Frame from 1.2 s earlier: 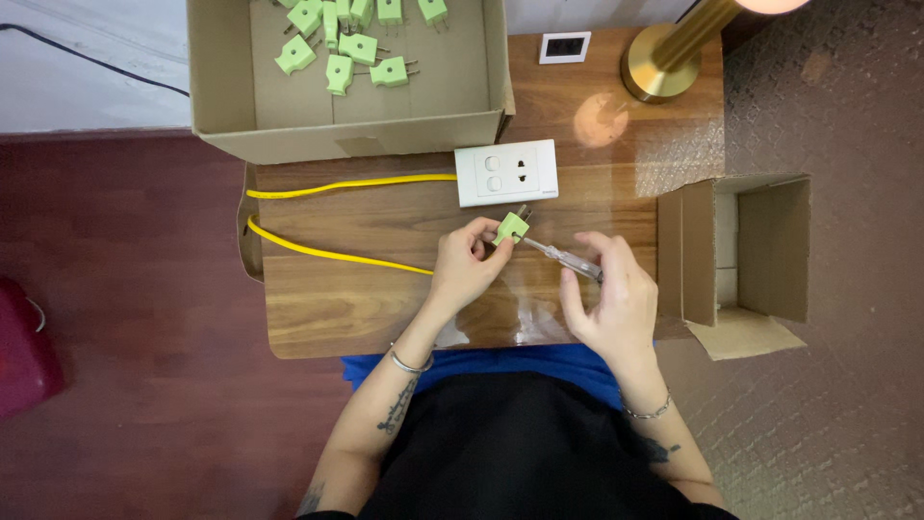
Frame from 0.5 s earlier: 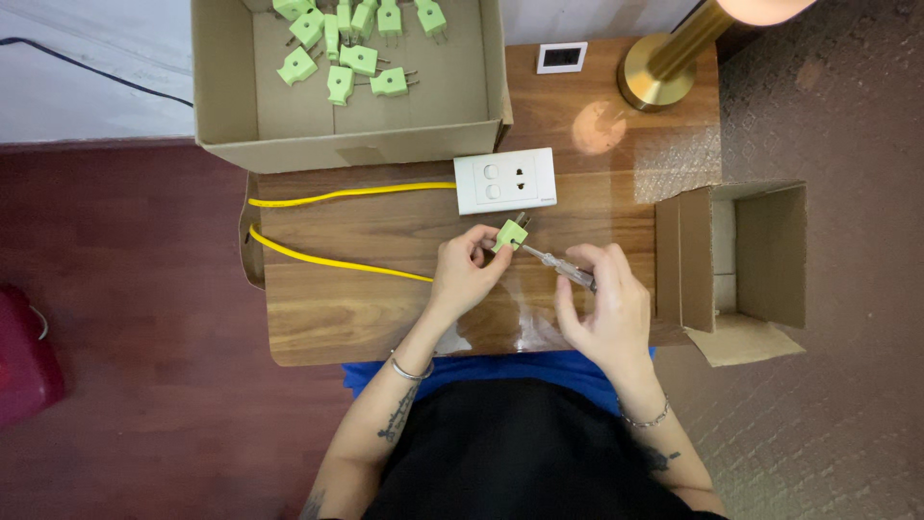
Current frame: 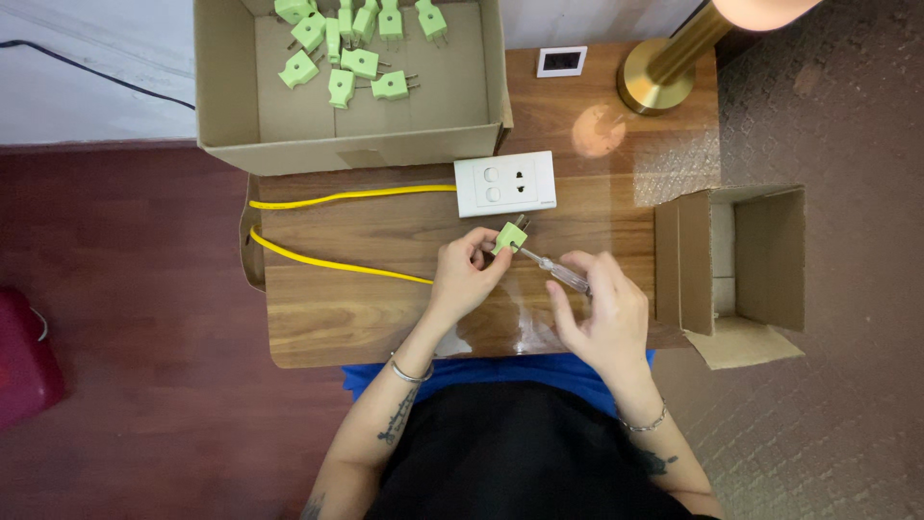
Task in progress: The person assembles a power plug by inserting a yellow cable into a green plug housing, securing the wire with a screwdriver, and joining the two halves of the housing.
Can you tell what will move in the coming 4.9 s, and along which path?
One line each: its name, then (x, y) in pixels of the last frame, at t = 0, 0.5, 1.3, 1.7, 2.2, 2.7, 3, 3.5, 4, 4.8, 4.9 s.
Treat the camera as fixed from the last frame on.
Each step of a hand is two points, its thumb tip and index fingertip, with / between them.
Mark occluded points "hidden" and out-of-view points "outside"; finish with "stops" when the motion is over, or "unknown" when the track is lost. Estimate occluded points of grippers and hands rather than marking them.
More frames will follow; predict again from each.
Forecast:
clear-handled screwdriver: (557, 269) (558, 269) (553, 269) (556, 270) (550, 275) (555, 264) (564, 257) (559, 257) (563, 258) (599, 204) (604, 195)
right hand: (551, 284)/(562, 262) (561, 274)/(569, 250) (559, 274)/(571, 276) (560, 282)/(566, 271) (558, 290)/(555, 284) (556, 271)/(572, 275) (557, 274)/(564, 256) (552, 269)/(564, 268) (554, 263)/(575, 270) (606, 238)/(619, 235) (600, 227)/(614, 228)

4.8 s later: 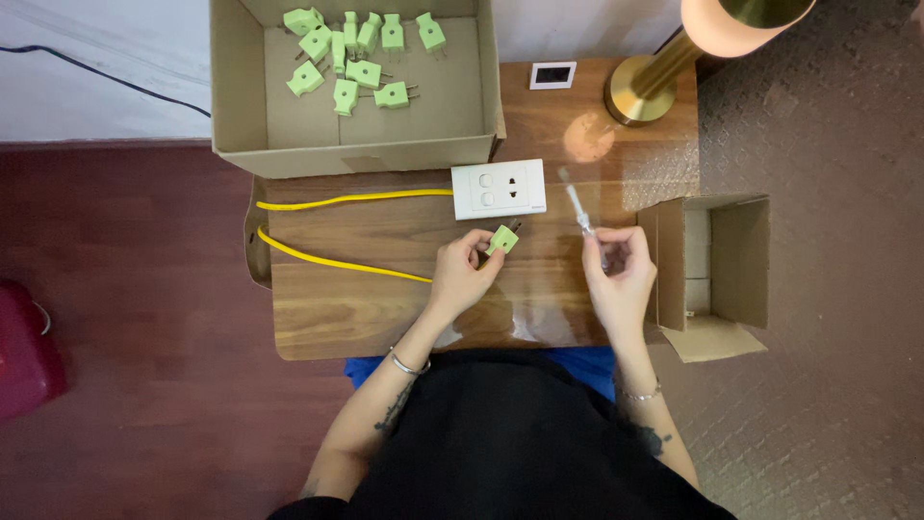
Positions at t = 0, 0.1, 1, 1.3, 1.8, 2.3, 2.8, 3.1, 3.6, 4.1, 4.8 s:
green plug on yellow cable: (502, 240) (503, 239) (505, 242) (510, 241) (505, 234) (532, 185) (526, 178) (520, 179) stops
left hand: (498, 253)/(496, 243) (498, 254)/(496, 243) (498, 255)/(496, 242) (511, 256)/(510, 236) (504, 248)/(498, 231) (486, 232)/(475, 226) (495, 208)/(469, 177) (496, 207)/(474, 174) (498, 207)/(483, 172) stops
right hand: (588, 242)/(600, 240) (583, 232)/(596, 232) (575, 227)/(584, 218) (523, 256)/(517, 244) (516, 241)/(505, 230) (526, 190)/(537, 174) (516, 188)/(526, 173) (508, 189)/(521, 171) stops

